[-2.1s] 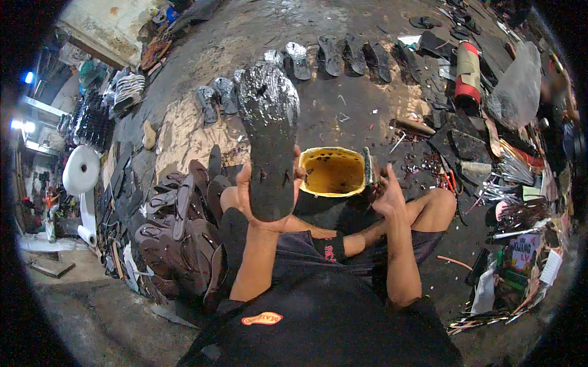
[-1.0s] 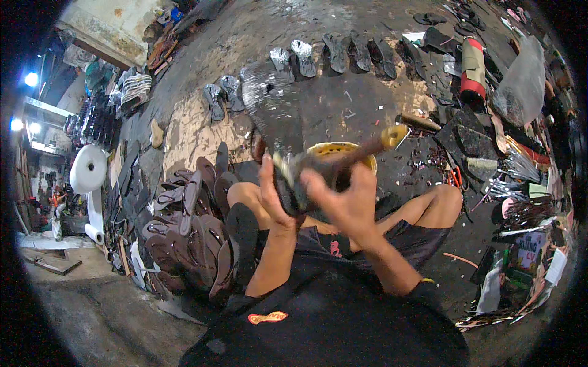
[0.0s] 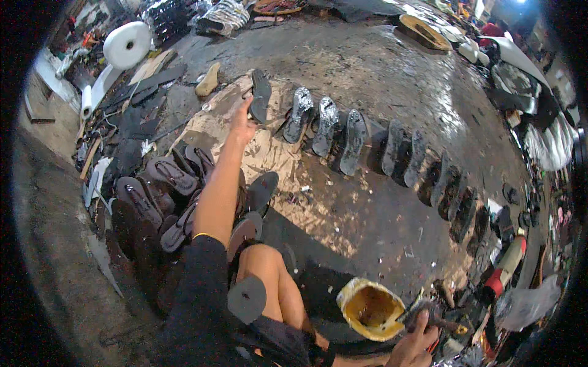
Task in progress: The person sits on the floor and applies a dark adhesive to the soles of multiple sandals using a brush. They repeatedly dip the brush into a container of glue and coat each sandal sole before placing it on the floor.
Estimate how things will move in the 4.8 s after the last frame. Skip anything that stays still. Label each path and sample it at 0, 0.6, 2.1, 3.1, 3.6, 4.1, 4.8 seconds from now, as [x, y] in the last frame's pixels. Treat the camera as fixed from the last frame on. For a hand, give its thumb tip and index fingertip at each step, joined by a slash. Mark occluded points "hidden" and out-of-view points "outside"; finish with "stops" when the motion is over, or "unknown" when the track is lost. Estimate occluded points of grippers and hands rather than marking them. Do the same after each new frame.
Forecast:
wooden-handled glue brush: [432, 318] [457, 308] [443, 317] [485, 318] outside [456, 342] [447, 346]
dark-soled flip-flop: [260, 96] [280, 108] stops
dark-soled flip-flop: hidden hidden [330, 295] [353, 323] [376, 297] [372, 311] [382, 310]
left hand: [249, 95]/[254, 96] [225, 138]/[218, 120] [291, 316]/[332, 312] [319, 339]/[351, 330] [352, 323]/[378, 302] [347, 320]/[379, 313] [354, 326]/[388, 317]
right hand: [426, 310]/[423, 316] [432, 296]/[436, 297] [435, 320]/[439, 308] [452, 321]/[465, 312] [372, 363]/[392, 354] [425, 359]/[437, 346] [400, 354]/[414, 348]

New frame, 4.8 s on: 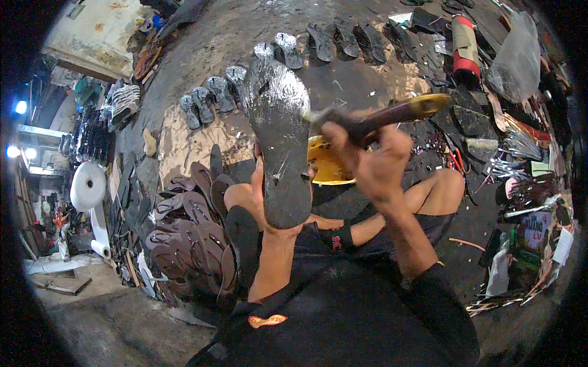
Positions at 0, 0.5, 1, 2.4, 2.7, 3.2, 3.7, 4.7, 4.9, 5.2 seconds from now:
wooden-handled glue brush: [372, 119] [337, 190] [357, 119] [352, 156] [411, 137] [416, 120] [314, 64] [337, 178] [315, 166] [332, 169]
dark-soled flip-flop: [280, 142] [274, 132] [171, 135] [178, 121] stops
dark-soled flip-flop: hidden hidden hidden [171, 206] [152, 208] [200, 124] [286, 171] [279, 148] [276, 139] [274, 137]
left hand: [252, 163]/[276, 140] [252, 155]/[268, 131] [194, 164]/[176, 147] [184, 204]/[167, 215] [152, 208]/[151, 211] [184, 148]/[207, 119] [249, 200]/[284, 183] [251, 162]/[277, 150] [251, 167]/[276, 149] [256, 170]/[279, 150]
right hand: [316, 158]/[329, 145] [319, 184]/[329, 163] [330, 129]/[342, 121] [348, 164]/[355, 154] [404, 142]/[413, 138] [427, 111]/[418, 109] [278, 118]/[280, 93] [293, 189]/[294, 174] [285, 166]/[296, 152] [304, 167]/[315, 152]

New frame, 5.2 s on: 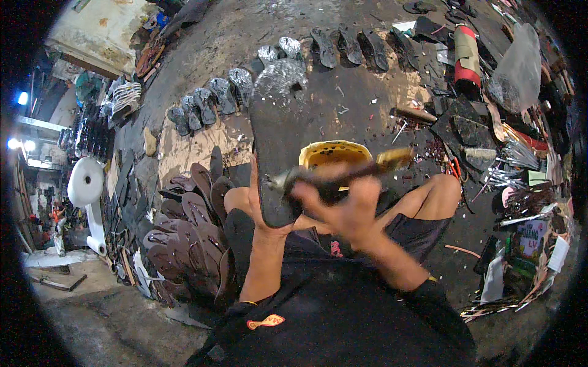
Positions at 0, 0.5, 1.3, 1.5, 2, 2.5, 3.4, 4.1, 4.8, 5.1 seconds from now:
wooden-handled glue brush: [335, 176] [332, 171] [379, 157] [401, 72] [470, 114] [456, 140] [392, 131] [400, 166] [388, 131] [304, 93]
dark-soled flip-flop: [277, 142] [288, 140] [287, 138] [321, 159] [271, 63] [425, 50] hidden [427, 57] stops
dark-soled flip-flop: [238, 239] [238, 239] [238, 239] [238, 239] [238, 239] [238, 239] [238, 239] [262, 230] [265, 205] [296, 199]
left hand: [259, 175]/[282, 156] [263, 171]/[289, 153] [254, 163]/[289, 145] [286, 188]/[308, 158] [238, 93]/[273, 76] [421, 48]/[421, 52] [243, 266]/[223, 254] [258, 273]/[255, 250] [252, 225]/[271, 210] [270, 224]/[293, 200]
right hand: [307, 173]/[318, 159] [291, 190]/[304, 175] [327, 181]/[338, 165] [352, 85]/[360, 86] [449, 99]/[449, 101] [445, 126]/[444, 130] [382, 139]/[387, 134] [400, 157]/[414, 153] [380, 135]/[384, 125] [282, 150]/[295, 130]

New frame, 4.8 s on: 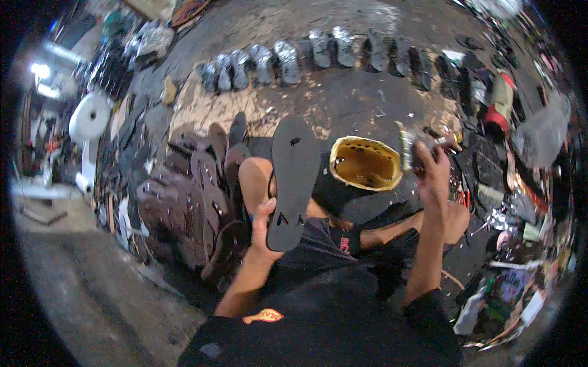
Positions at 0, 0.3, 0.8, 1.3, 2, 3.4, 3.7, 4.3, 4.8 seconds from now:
wooden-handled glue brush: [424, 147] [376, 86] [393, 124] [385, 209] [380, 183] [437, 90] [464, 158] [473, 167] [430, 158]
dark-soled flip-flop: [292, 183] [331, 185] [332, 192] [334, 142] [341, 132] [364, 156] [371, 91] [397, 104] [403, 111]
left hand: [272, 201]/[294, 191] [297, 205]/[324, 186] [289, 213]/[321, 186] [306, 148]/[332, 145] [320, 163]/[324, 145] [334, 176]/[351, 147] [365, 96]/[377, 89] [410, 122]/[408, 117] [194, 222]/[183, 217]
right hand: [417, 148]/[421, 140] [339, 133]/[357, 118] [380, 127]/[393, 112] [349, 202]/[358, 183] [357, 177]/[373, 167] [407, 107]/[413, 104] [458, 152]/[456, 155] [473, 158]/[464, 162] [423, 164]/[428, 160]

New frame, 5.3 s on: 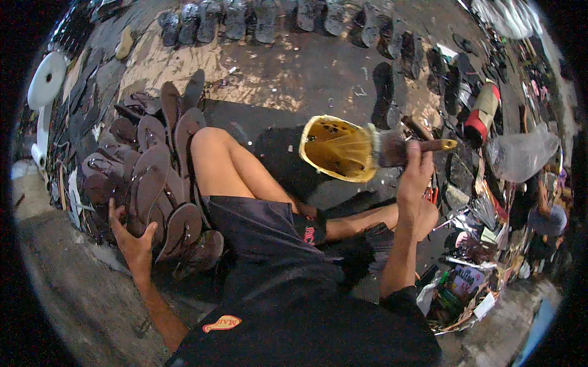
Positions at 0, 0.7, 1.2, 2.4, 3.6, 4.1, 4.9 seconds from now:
wooden-handled glue brush: [404, 148] [423, 149] [367, 178] [361, 191] [329, 252] [399, 156] [433, 157]
dark-soled flip-flop: [147, 188] [265, 160] [290, 163] [340, 122] [343, 112] [359, 122] [353, 69]
left hand: [153, 222]/[123, 201] [233, 177]/[261, 172] [253, 193]/[281, 166] [287, 136]/[332, 135] [292, 111]/[327, 110] [328, 137]/[331, 105] [355, 81]/[340, 70]
right hand: [405, 150]/[405, 146] [421, 147]/[426, 137] [328, 160]/[355, 141] [336, 176]/[355, 162] [318, 245]/[328, 232] [390, 146]/[395, 136] [430, 156]/[429, 161]

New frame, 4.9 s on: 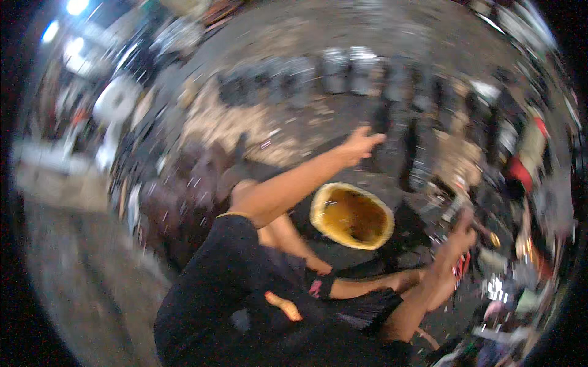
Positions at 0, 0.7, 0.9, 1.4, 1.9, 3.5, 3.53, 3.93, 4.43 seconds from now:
wooden-handled glue brush: [467, 218] [364, 211] [401, 210] [405, 252] [436, 212] [363, 247] [359, 247] [342, 248] [336, 267]
dark-soled flip-flop: [379, 128] [387, 139] stops
dark-soled flip-flop: [208, 230] [213, 224] [185, 203] [258, 232] [263, 224] [306, 224] [304, 220] [316, 216] [301, 225]
left hand: [381, 142]/[371, 130] [206, 239]/[201, 232] [183, 221]/[179, 212] [250, 256]/[245, 248] [248, 237]/[263, 231] [261, 222]/[292, 213] [263, 222]/[293, 211] [281, 217]/[320, 219] [266, 200]/[312, 208]
right hand: [462, 218]/[463, 223] [361, 216]/[369, 209] [398, 214]/[406, 208] [414, 250]/[430, 240] [430, 213]/[434, 205] [304, 255]/[325, 245] [311, 251]/[332, 243] [296, 257]/[316, 246] [296, 267]/[311, 258]

